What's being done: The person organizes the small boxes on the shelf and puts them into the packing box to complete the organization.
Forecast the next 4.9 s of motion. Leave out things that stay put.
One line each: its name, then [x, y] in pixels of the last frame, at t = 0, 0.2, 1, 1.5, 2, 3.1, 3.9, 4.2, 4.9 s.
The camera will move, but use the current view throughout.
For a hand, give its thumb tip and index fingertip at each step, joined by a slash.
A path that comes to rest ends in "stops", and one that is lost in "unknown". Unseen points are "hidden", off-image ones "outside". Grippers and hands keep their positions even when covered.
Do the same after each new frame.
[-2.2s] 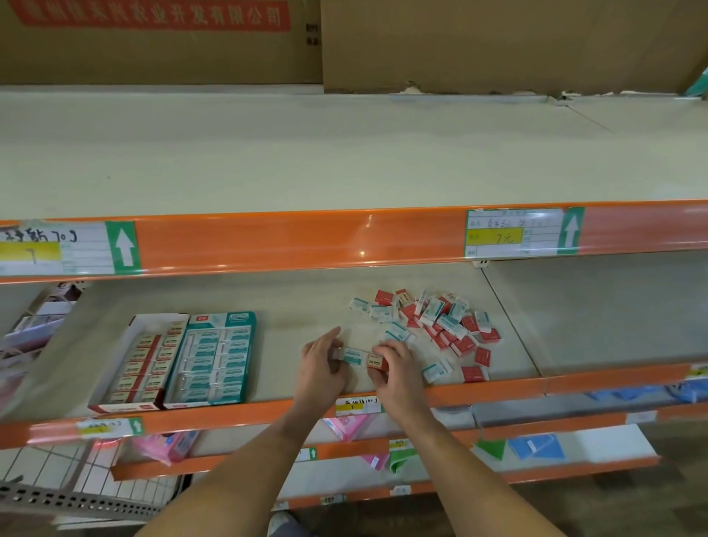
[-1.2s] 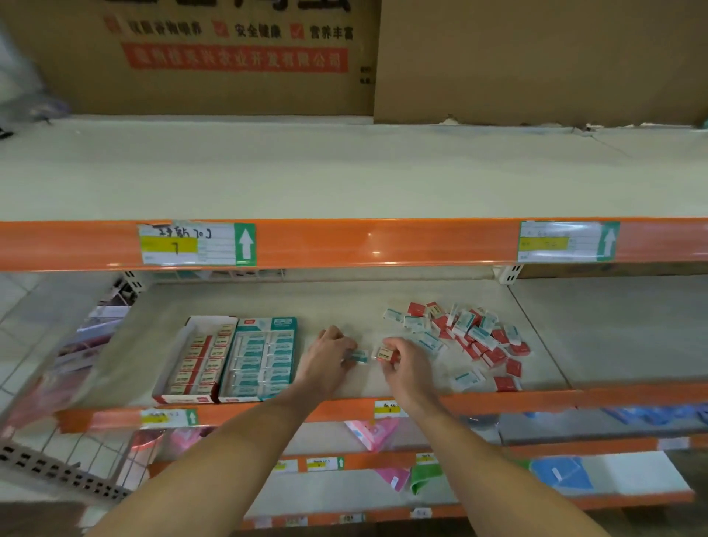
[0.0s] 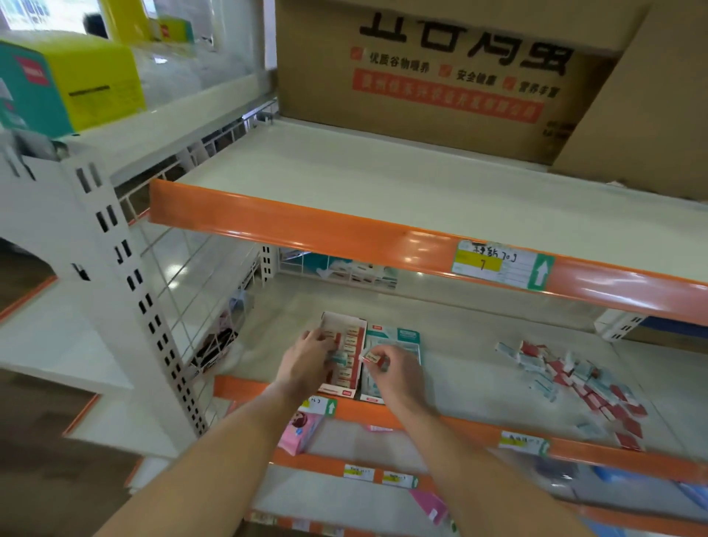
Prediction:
small teal and white box: [340, 358] [336, 352] [315, 332] [313, 332] [315, 331] [317, 329] [333, 336] [367, 353] [382, 363]
small red and cream box: [373, 358] [363, 346] [334, 329] [331, 331] [330, 329] [331, 326] [348, 328] stops
left hand: [331, 357]/[337, 349] [330, 354]/[334, 346] [313, 331]/[312, 324] [312, 330]/[312, 319] [316, 332]/[314, 320] [316, 329]/[315, 317] [333, 331]/[332, 327] [365, 351]/[369, 342] [385, 369]/[384, 361]
right hand: [366, 361]/[370, 353] [357, 349]/[362, 338] [334, 329]/[331, 321] [332, 326]/[329, 323] [319, 332]/[320, 337] [328, 332]/[326, 323] [366, 320]/[363, 318] [414, 343]/[411, 338] [424, 360]/[419, 357]

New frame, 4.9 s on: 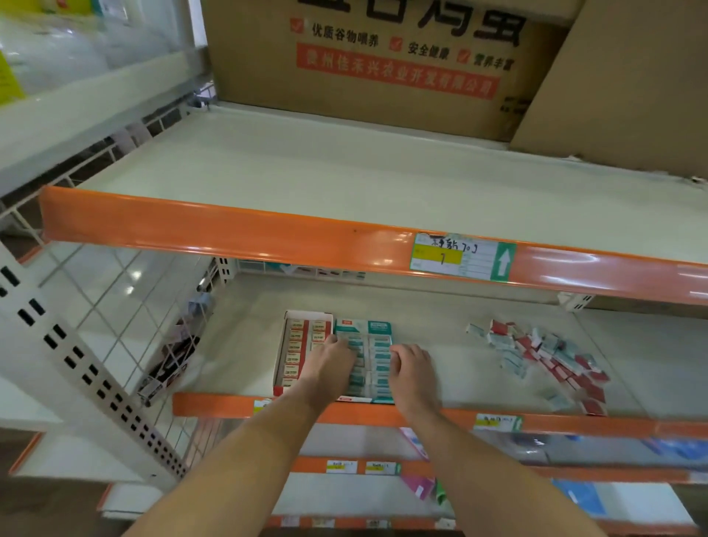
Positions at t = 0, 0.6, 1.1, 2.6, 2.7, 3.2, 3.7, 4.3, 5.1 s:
small teal and white box: [556, 403] [556, 403] [556, 403] [492, 383] [490, 382] [485, 372] [484, 377] [481, 380] [390, 362]
small teal and white box: [566, 401] [566, 401] [566, 401] [532, 392] [528, 391] [521, 389] [519, 383] [520, 389] [424, 364]
left hand: [357, 366]/[356, 357] [356, 362]/[354, 357] [386, 366]/[388, 357] [502, 404]/[480, 367] [498, 404]/[475, 367] [481, 378]/[478, 370] [483, 389]/[472, 363] [480, 380]/[479, 369] [391, 363]/[396, 355]
right hand: [397, 352]/[392, 349] [371, 375]/[387, 344] [421, 362]/[425, 350] [546, 378]/[537, 375] [538, 381]/[526, 375] [519, 394]/[513, 375] [513, 390]/[511, 371] [507, 395]/[511, 382] [414, 371]/[415, 358]

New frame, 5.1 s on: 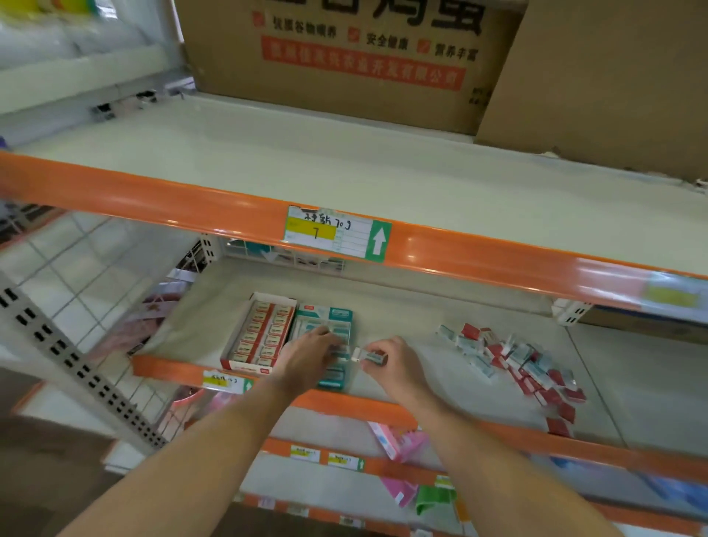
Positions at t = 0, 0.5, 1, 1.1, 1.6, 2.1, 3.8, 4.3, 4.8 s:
small teal and white box: [337, 350] [302, 363] stops
small teal and white box: [372, 357] [335, 366] stops
small red and cream box: hidden hidden hidden hidden hidden hidden hidden [492, 404] [475, 395]
left hand: [335, 351]/[343, 344] [299, 366]/[306, 358] [301, 357]/[307, 353] [303, 358]/[309, 357] [337, 348]/[343, 349] [405, 366]/[416, 359] [528, 402]/[535, 390] [492, 414]/[500, 397] [460, 395]/[485, 392]
right hand: [360, 362]/[366, 350] [328, 371]/[331, 354] [335, 366]/[325, 359] [332, 368]/[324, 363] [351, 359]/[344, 358] [428, 379]/[423, 368] [512, 398]/[544, 383] [496, 407]/[519, 398] [519, 417]/[522, 408]

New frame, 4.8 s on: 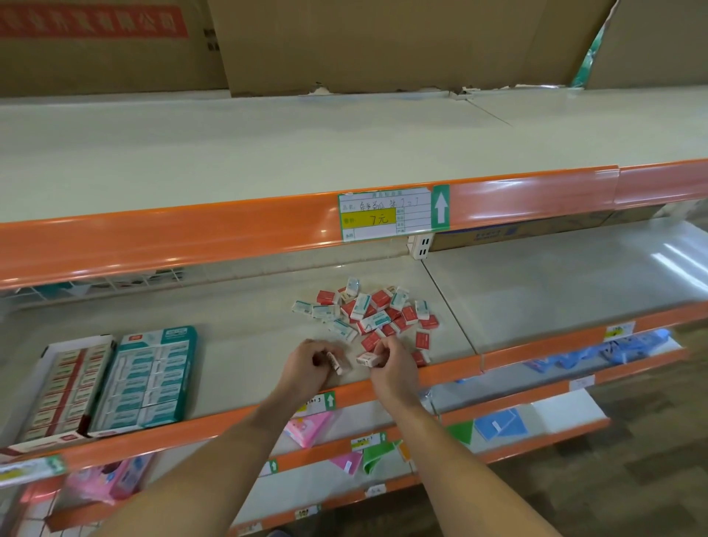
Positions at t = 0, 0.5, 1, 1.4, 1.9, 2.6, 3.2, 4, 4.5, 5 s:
small red and cream box: [334, 362] [336, 363] [326, 360] [319, 358] [291, 348] [178, 349] [72, 378] [29, 414] stops
small red and cream box: [368, 359] [352, 359] [347, 359] [345, 359] [330, 348] [218, 346] [105, 381] [63, 404] [69, 411] [71, 413]
left hand: [320, 368]/[343, 355] [349, 376]/[337, 349] [324, 369]/[323, 342] [325, 366]/[322, 347] [290, 358]/[298, 343] [173, 352]/[183, 335] [66, 385]/[84, 364] [24, 419]/[29, 424] [21, 411]/[17, 424] [35, 399]/[30, 411]
right hand: [377, 366]/[375, 358] [363, 370]/[356, 356] [358, 362]/[346, 341] [345, 367]/[347, 341] [324, 354]/[328, 340] [210, 354]/[214, 341] [90, 388]/[104, 367] [47, 415]/[62, 392] [63, 413]/[63, 410] [75, 401]/[65, 391]

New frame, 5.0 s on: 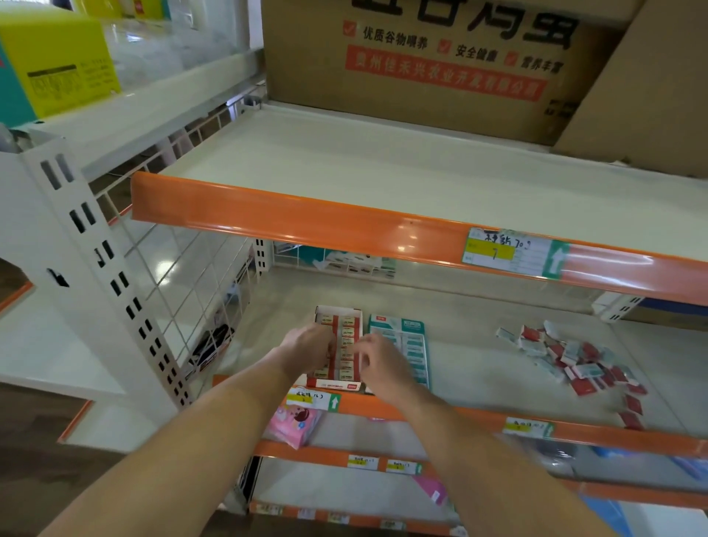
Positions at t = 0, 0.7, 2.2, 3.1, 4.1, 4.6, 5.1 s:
small teal and white box: [550, 370] [550, 370] [523, 371] [526, 391] [513, 387] [517, 399] [503, 375]
small red and cream box: [582, 386] [582, 386] [546, 392] [551, 393] [545, 396] [544, 395] [530, 381]
left hand: [329, 345]/[327, 354] [440, 357]/[446, 354] [547, 399]/[541, 378] [550, 403]/[531, 380] [519, 397]/[515, 375] [522, 399]/[521, 384] [502, 373]/[502, 367]
right hand: [359, 357]/[348, 347] [466, 372]/[455, 359] [548, 404]/[558, 382] [550, 400]/[554, 377] [544, 403]/[543, 384] [542, 403]/[542, 384] [523, 387]/[525, 374]

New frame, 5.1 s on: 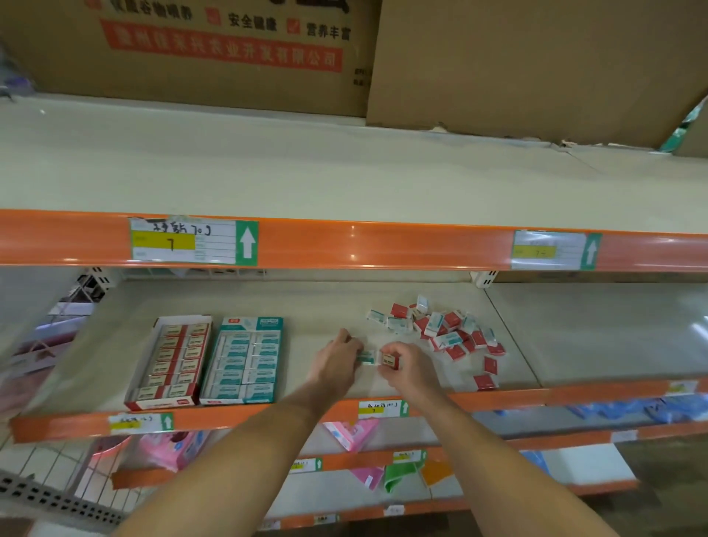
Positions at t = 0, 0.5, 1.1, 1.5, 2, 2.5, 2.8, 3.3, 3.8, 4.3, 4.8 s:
small teal and white box: [366, 358] [304, 347] [251, 349] [248, 339] hidden hidden hidden hidden hidden hidden hidden
small red and cream box: [389, 360] [340, 350] [290, 348] [285, 348] [287, 343] [230, 338] [188, 352] [188, 370] [185, 375] [181, 380] [181, 380]
left hand: [356, 358]/[359, 351] [297, 344]/[298, 340] [244, 349]/[251, 340] [249, 342]/[254, 330] [252, 333]/[256, 321] [198, 322]/[204, 322] [165, 339]/[182, 331] [169, 337]/[178, 348] [212, 328]/[218, 327] [295, 337]/[306, 329] [366, 357]/[373, 339]
right hand: [377, 368]/[380, 354] [328, 355]/[333, 343] [276, 355]/[284, 341] [271, 353]/[280, 338] [273, 349]/[282, 335] [218, 344]/[225, 331] [171, 364]/[181, 346] [184, 379]/[181, 367] [247, 354]/[241, 337] [323, 359]/[316, 338] [407, 368]/[408, 336]

